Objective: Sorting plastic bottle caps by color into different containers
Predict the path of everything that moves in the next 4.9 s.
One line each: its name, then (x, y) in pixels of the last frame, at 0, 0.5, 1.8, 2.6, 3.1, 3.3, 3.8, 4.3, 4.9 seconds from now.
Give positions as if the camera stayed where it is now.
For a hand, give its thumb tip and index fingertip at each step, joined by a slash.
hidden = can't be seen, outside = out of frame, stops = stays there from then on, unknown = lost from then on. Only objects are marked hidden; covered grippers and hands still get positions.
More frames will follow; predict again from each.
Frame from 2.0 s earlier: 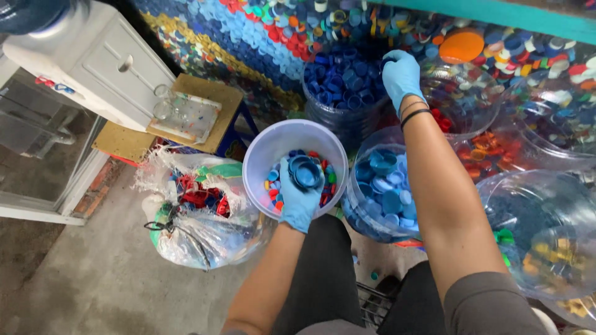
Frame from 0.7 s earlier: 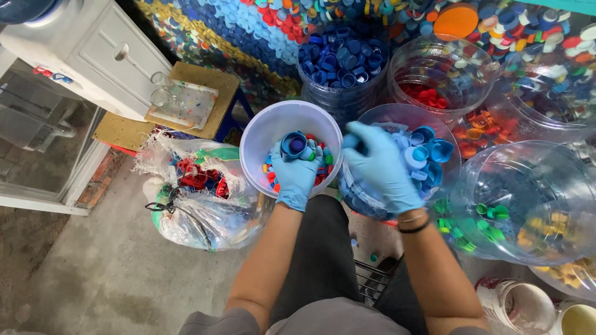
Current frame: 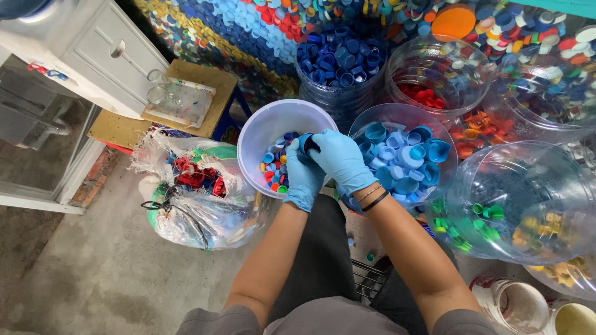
medium teal-blue cap: (304, 145) (303, 144) (325, 133) (380, 133) (411, 130) (426, 125) hidden hidden hidden
small navy cap: (310, 144) (352, 79) hidden hidden hidden hidden hidden hidden hidden
small red cap: hidden (304, 145) (329, 136) hidden hidden hidden hidden hidden hidden
gold cap: hidden hidden hidden hidden (378, 147) (374, 150) (373, 153) stops
green cap: hidden hidden hidden hidden (374, 160) (369, 163) hidden hidden (417, 197)
pale blue cap: hidden hidden hidden hidden (366, 150) (362, 153) (362, 158) (383, 150) (411, 138)
left hand: (294, 133)/(305, 139) (289, 134)/(303, 141) (313, 116)/(324, 127) (367, 113)/(380, 122) (362, 132)/(379, 135) (356, 138)/(373, 140) (360, 142)/(370, 142) (376, 136)/(385, 144) (360, 135)/(380, 141)
right hand: (309, 151)/(311, 142) (353, 79)/(353, 70) (330, 136)/(328, 130) (386, 141)/(390, 92) (404, 132)/(405, 106) (416, 131)/(419, 114) (374, 176)/(374, 164) (372, 173)/(367, 151) (408, 149)/(407, 129)

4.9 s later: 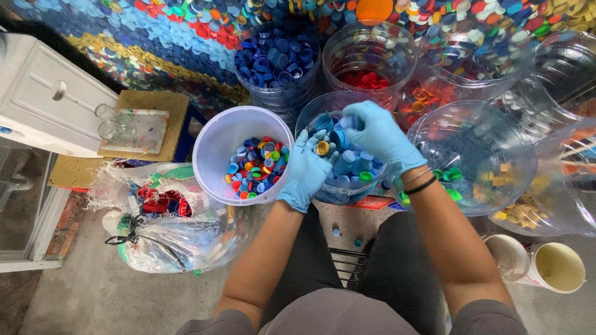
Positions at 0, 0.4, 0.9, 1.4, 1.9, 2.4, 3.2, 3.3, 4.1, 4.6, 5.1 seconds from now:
gold cap: (322, 148) (322, 152) (321, 153) (320, 154) (334, 154) (359, 149) (360, 161) (357, 161) (365, 166) (409, 173) hidden
green cap: (366, 176) hidden hidden hidden hidden hidden (378, 149) (387, 152) (471, 134) hidden hidden
left hand: (304, 129)/(324, 131) (300, 135)/(323, 133) (300, 139)/(321, 136) (305, 142)/(322, 136) (320, 141)/(334, 134) (343, 137)/(334, 115) (358, 153)/(357, 149) (360, 154)/(362, 151) (374, 169)/(373, 164) (411, 177)/(410, 169) (406, 181)/(408, 172)
right hand: (348, 133)/(342, 115) (356, 174)/(366, 172) (358, 172)/(361, 167) (359, 166)/(357, 170) (334, 163)/(330, 142) (352, 159)/(359, 136) (363, 168)/(367, 148) (383, 161)/(379, 152) (474, 140)/(469, 124) (412, 174)/(416, 159) (567, 165)/(576, 159)

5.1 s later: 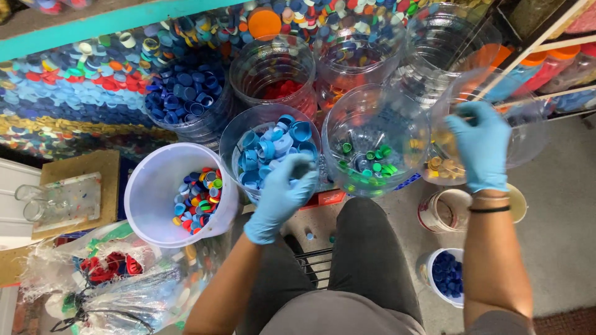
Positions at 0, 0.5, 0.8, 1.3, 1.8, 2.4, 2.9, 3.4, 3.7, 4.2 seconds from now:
dark blue cap: hidden hidden hidden hidden hidden hidden hidden (222, 183) (204, 159) hidden
left hand: (314, 173)/(315, 164) (218, 190)/(218, 184) (194, 196)/(194, 191) (184, 203)/(188, 205) (203, 183)/(196, 176) (207, 183)/(201, 182) (193, 179)/(201, 180) (230, 194)/(225, 168) (218, 186)/(197, 148) (183, 209)/(170, 188)
right hand: (450, 118)/(454, 111) (495, 119)/(501, 116) (505, 119)/(508, 115) (423, 126)/(421, 118) (306, 192)/(300, 184) (307, 199)/(302, 190) (305, 200)/(300, 191) (236, 191)/(232, 173) (203, 161)/(197, 149) (190, 68)/(190, 55)

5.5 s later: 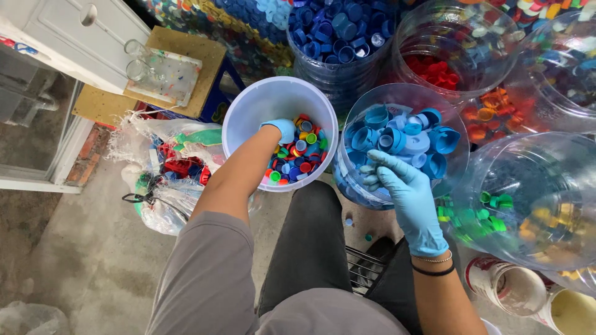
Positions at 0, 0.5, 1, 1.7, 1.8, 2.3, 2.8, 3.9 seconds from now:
wide royal blue cap: hidden hidden hidden (322, 133) (338, 149) (381, 38) (379, 16) (379, 16)
left hand: (288, 141)/(291, 136) (300, 142)/(295, 136) (295, 143)/(295, 136) (317, 141)/(326, 123) (337, 155)/(348, 136) (298, 146)/(293, 128) (284, 151)/(281, 135) (285, 156)/(286, 137)
right hand: (379, 169)/(373, 152) (390, 176)/(384, 160) (394, 179)/(388, 162) (351, 174)/(359, 147) (343, 163)/(349, 138) (378, 32)/(382, 47) (392, 34)/(386, 20) (349, 178)/(337, 164)

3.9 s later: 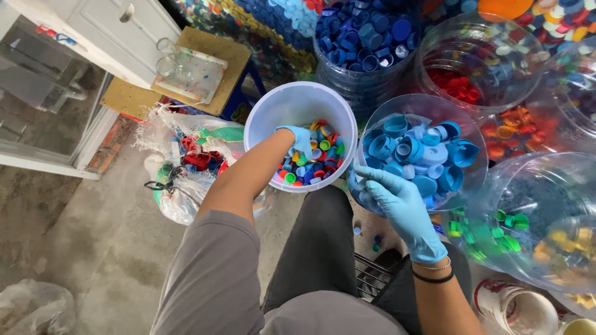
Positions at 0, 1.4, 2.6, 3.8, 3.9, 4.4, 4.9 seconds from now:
left hand: (299, 160)/(302, 141) (308, 159)/(308, 154) (359, 129)/(360, 129) (418, 87)/(420, 107) (370, 85)/(369, 95) (329, 149)/(333, 135) (313, 147)/(317, 144)
right hand: (365, 183)/(354, 168) (375, 199)/(363, 185) (366, 125)/(351, 124) (470, 165)/(478, 147) (466, 171)/(473, 150) (397, 185)/(397, 166) (393, 189)/(390, 170)

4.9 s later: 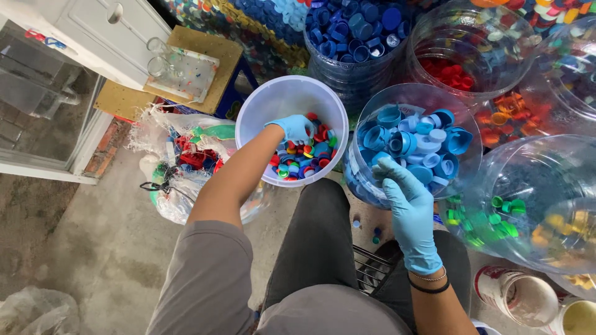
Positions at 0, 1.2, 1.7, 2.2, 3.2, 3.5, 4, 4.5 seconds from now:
bunch of red caps: (308, 130) (475, 78) hidden hidden hidden hidden hidden hidden
red cap: hidden hidden hidden hidden (303, 122) (374, 141) (465, 58) hidden
left hand: (308, 142)/(311, 138) (304, 81)/(317, 83) (290, 146)/(287, 138) (295, 149)/(288, 139) (304, 128)/(307, 118) (369, 152)/(382, 130) (328, 109)/(331, 110) (319, 142)/(324, 133)
right hand: (386, 179)/(382, 160) (523, 71)/(485, 85) (537, 64)/(499, 53) (485, 147)/(453, 129) (413, 152)/(405, 144) (378, 142)/(376, 142) (478, 61)/(469, 57) (457, 121)/(454, 100)

